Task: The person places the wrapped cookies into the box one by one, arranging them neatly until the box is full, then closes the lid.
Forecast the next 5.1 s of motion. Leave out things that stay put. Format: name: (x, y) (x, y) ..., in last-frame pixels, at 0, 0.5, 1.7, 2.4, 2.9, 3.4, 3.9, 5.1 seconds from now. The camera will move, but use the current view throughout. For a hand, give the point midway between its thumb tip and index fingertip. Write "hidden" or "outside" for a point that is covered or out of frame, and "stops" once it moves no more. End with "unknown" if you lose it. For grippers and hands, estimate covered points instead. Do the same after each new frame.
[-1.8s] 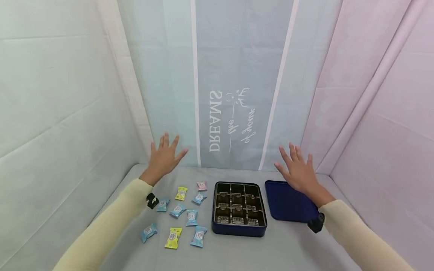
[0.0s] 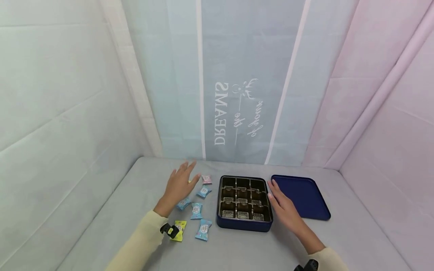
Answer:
blue wrapped cookie: (204, 192) (204, 192) (207, 190) (206, 191) (205, 192) (206, 192) (205, 192) (212, 180)
left hand: (200, 170) (205, 181) (206, 198) (206, 196) (205, 195) (206, 195) (205, 194) (214, 182)
right hand: (272, 190) (272, 193) (270, 197) stops

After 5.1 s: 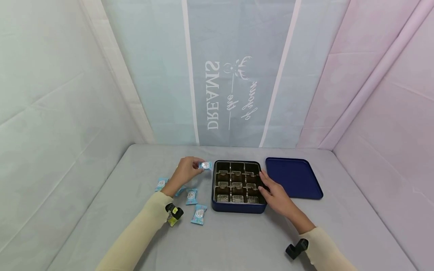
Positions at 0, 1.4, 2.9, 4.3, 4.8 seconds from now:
blue wrapped cookie: (205, 166) (215, 164) (224, 166) (222, 170) (222, 170)
left hand: (207, 167) (217, 164) (227, 166) (222, 166) (216, 166)

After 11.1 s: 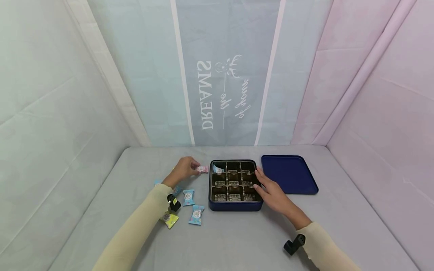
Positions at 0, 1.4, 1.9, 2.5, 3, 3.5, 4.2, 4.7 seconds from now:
pink wrapped cookie: (202, 169) (202, 165) (205, 165) (209, 167) (214, 170) (217, 171) (219, 173) (219, 177)
left hand: (202, 171) (202, 166) (206, 167) (209, 169) (213, 172) (217, 173) (220, 176) (220, 178)

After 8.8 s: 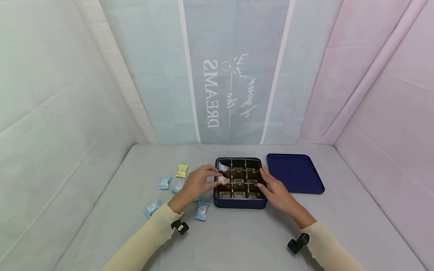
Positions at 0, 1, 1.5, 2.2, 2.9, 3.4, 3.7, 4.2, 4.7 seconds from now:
left hand: (224, 181) (219, 191) (215, 195) (214, 208) (213, 216) (218, 221) (214, 220) (206, 219) (204, 219)

